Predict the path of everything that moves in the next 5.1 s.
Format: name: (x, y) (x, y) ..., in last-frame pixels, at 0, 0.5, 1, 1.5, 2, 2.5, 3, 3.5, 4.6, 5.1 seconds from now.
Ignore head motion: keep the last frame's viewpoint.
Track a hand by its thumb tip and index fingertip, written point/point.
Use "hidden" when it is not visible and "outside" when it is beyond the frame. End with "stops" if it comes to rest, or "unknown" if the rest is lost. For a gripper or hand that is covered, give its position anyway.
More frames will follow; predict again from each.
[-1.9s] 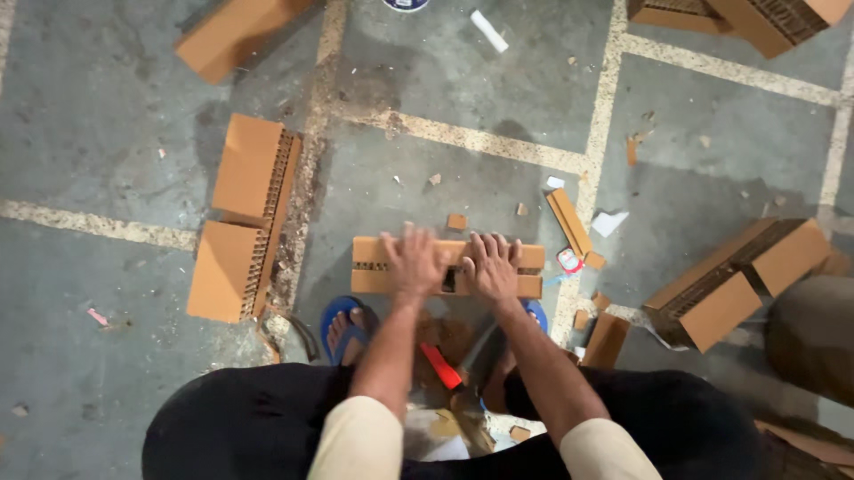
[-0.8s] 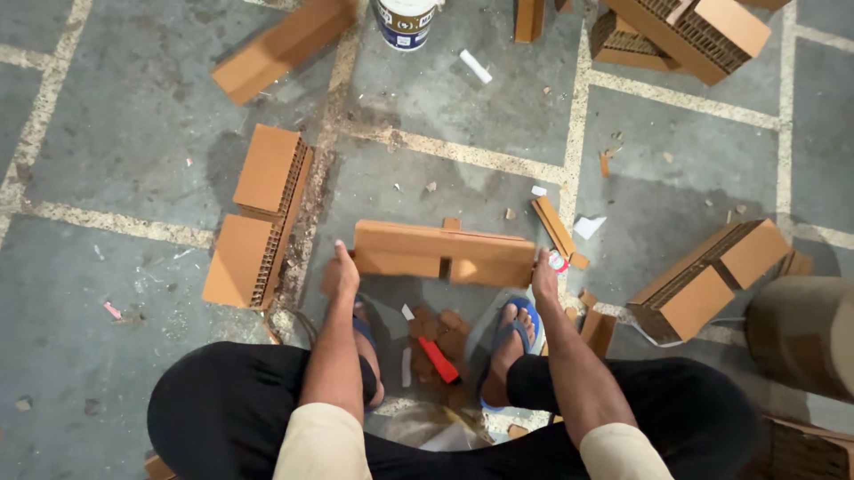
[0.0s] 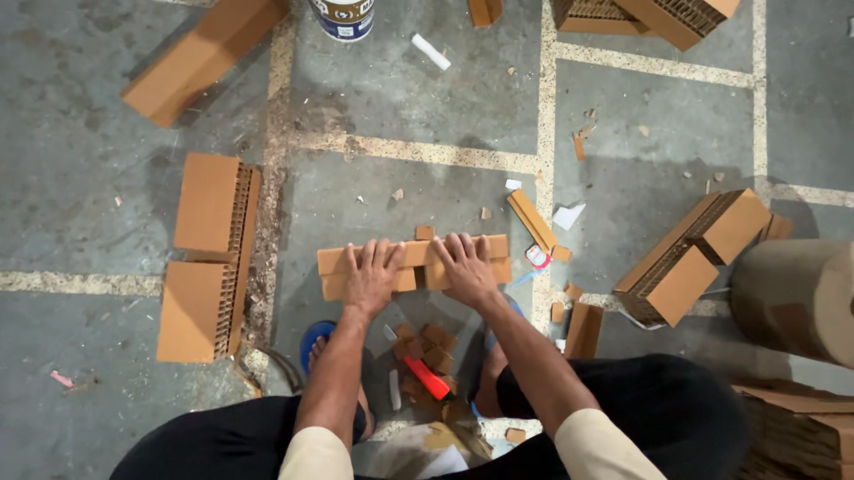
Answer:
long brown honeycomb cardboard block with a notch: (415, 265) (412, 271) (415, 267) (423, 259) (412, 290) stops
left hand: (387, 273)/(401, 240) (392, 302)/(392, 252) (410, 288)/(385, 250) (378, 250)/(345, 229) (481, 313)/(477, 240) (470, 325)/(479, 248) (487, 360)/(501, 221) (519, 400)/(528, 263) (482, 425)/(472, 264) outside/(621, 425)
right hand: (446, 292)/(438, 237) (425, 304)/(435, 257) (430, 282)/(446, 245) (458, 255)/(471, 242) (505, 266)/(467, 217) (493, 318)/(488, 239) (536, 353)/(501, 255) (542, 377)/(516, 256) (508, 412)/(495, 291) (611, 399)/(591, 290)

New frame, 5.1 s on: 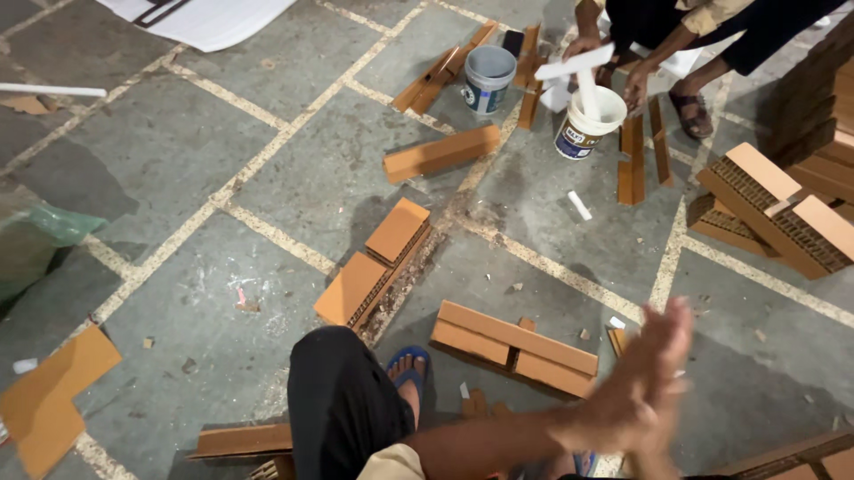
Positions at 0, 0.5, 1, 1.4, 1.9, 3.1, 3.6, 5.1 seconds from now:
left hand: (648, 408)/(690, 336) (677, 463)/(735, 376) (634, 385)/(672, 313) (679, 450)/(725, 377) (626, 333)/(643, 315) (614, 355)/(643, 300) (669, 433)/(705, 362) (579, 359)/(573, 366)
right hand: (684, 387)/(680, 326) (758, 396)/(746, 308) (647, 388)/(662, 319) (758, 411)/(746, 318) (626, 393)/(621, 326) (638, 382)/(644, 321) (735, 385)/(725, 311) (777, 377)/(741, 374)

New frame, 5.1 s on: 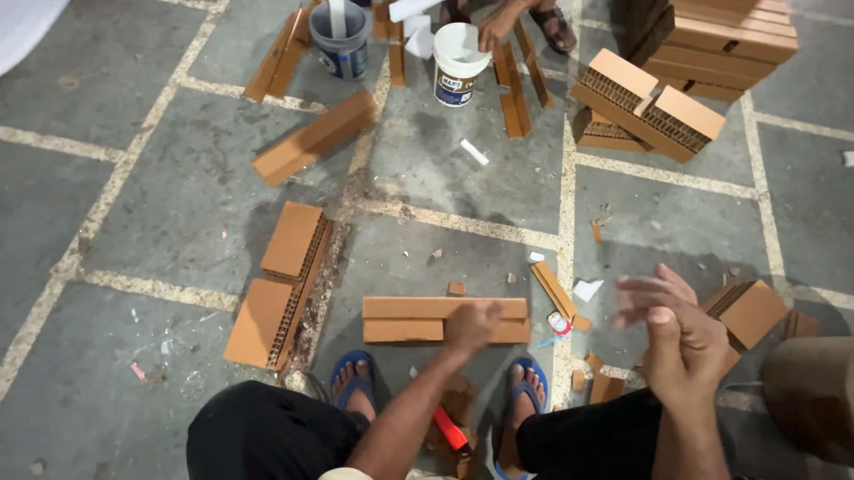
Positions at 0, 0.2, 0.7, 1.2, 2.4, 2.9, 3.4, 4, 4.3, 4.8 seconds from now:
long brown honeycomb cardboard block with a notch: (446, 320) (457, 314) (442, 324) (441, 309) (445, 297) (446, 302) (442, 309) (443, 315) (444, 311) (445, 320)
left hand: (500, 305)/(498, 312) (489, 313)/(480, 291) (439, 347)/(451, 300) (445, 318)/(441, 279) (428, 287)/(418, 292) (428, 289)/(418, 294) (429, 293)/(418, 295) (358, 304)/(358, 315) (359, 302)/(360, 307) (366, 301)/(352, 309)
right hand: (653, 303)/(625, 304) (658, 298)/(658, 260) (554, 329)/(562, 265) (526, 334)/(528, 279) (483, 268)/(492, 267) (491, 274)/(497, 270) (451, 318)/(461, 282) (456, 313)/(466, 280) (467, 301)/(477, 274) (484, 293)/(491, 275)

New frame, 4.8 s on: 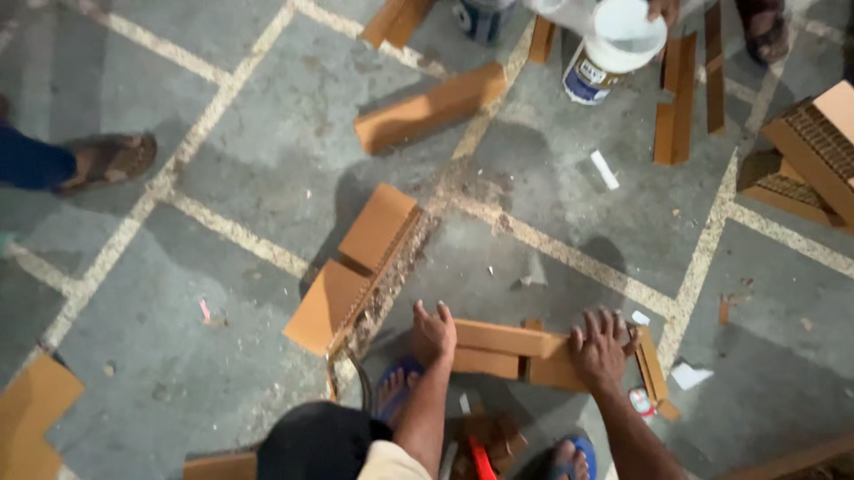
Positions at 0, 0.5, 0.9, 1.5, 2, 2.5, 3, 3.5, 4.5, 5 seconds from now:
left hand: (439, 303)/(422, 304) (440, 307)/(432, 309) (438, 304)/(430, 309) (477, 318)/(461, 288) (495, 376)/(510, 323) (499, 362)/(505, 326) (494, 370)/(507, 330) (487, 380)/(500, 331) (496, 384)/(502, 328) (456, 314)/(423, 293)
right hand: (573, 332)/(587, 313) (458, 322)/(470, 298) (543, 323)/(557, 304) (546, 333)/(567, 310) (545, 348)/(568, 323) (508, 321)/(513, 318) (546, 331)/(557, 321) (589, 332)/(593, 325) (614, 320)/(612, 334) (599, 342)/(598, 361)

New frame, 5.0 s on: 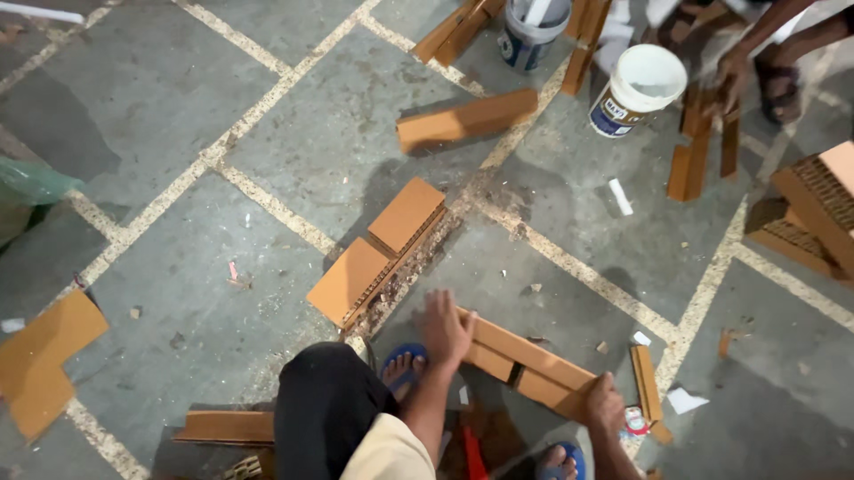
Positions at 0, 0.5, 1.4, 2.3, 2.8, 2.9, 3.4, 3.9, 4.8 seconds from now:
long brown honeycomb cardboard block with a notch: (522, 364) (532, 370) (537, 369) (539, 367) (535, 376) (534, 377) (535, 382) (534, 387) (538, 394)
left hand: (476, 317)/(449, 293) (466, 323)/(448, 307) (539, 351)/(530, 337) (500, 327)/(487, 315) (509, 339)/(500, 323) (525, 357)/(520, 338) (534, 363)/(527, 347) (488, 329)/(480, 317) (539, 376)/(534, 362)
right hand: (607, 364)/(603, 385) (604, 402)/(614, 396) (546, 357)/(562, 341) (597, 389)/(612, 382) (564, 373)/(583, 362) (542, 368)/(559, 355) (539, 366)/(551, 354) (594, 389)/(608, 383) (542, 372)/(551, 360)

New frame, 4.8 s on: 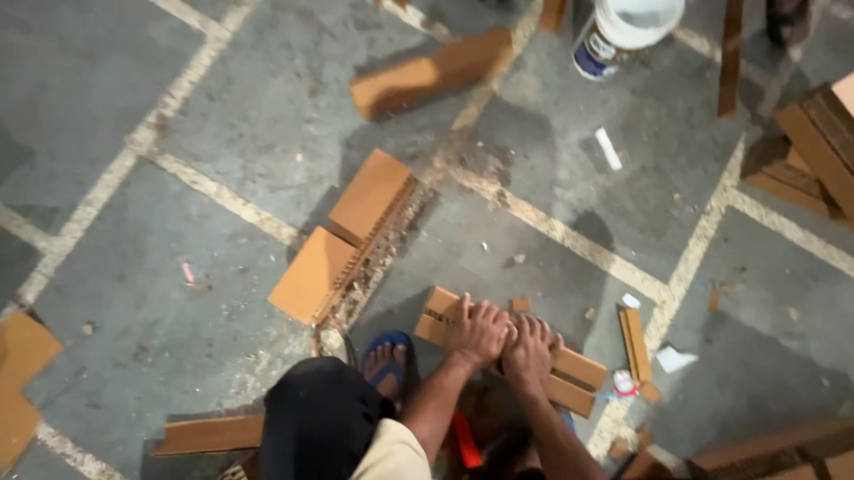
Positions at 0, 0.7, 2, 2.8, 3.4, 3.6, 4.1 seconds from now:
long brown honeycomb cardboard block with a notch: (510, 351) (515, 335) (521, 322) (510, 321) (517, 330) (513, 330) (512, 321)
left hand: (509, 333)/(504, 318) (473, 295)/(461, 282) (527, 304)/(519, 292) (431, 282)/(420, 293) (488, 327)/(514, 296) (486, 318)/(510, 298) (480, 333)/(518, 305)
right hand: (512, 328)/(521, 314) (549, 339)/(566, 325) (529, 308)/(540, 295) (610, 355)/(600, 355) (529, 294)/(546, 280) (522, 291)/(541, 276) (579, 317)/(588, 312)

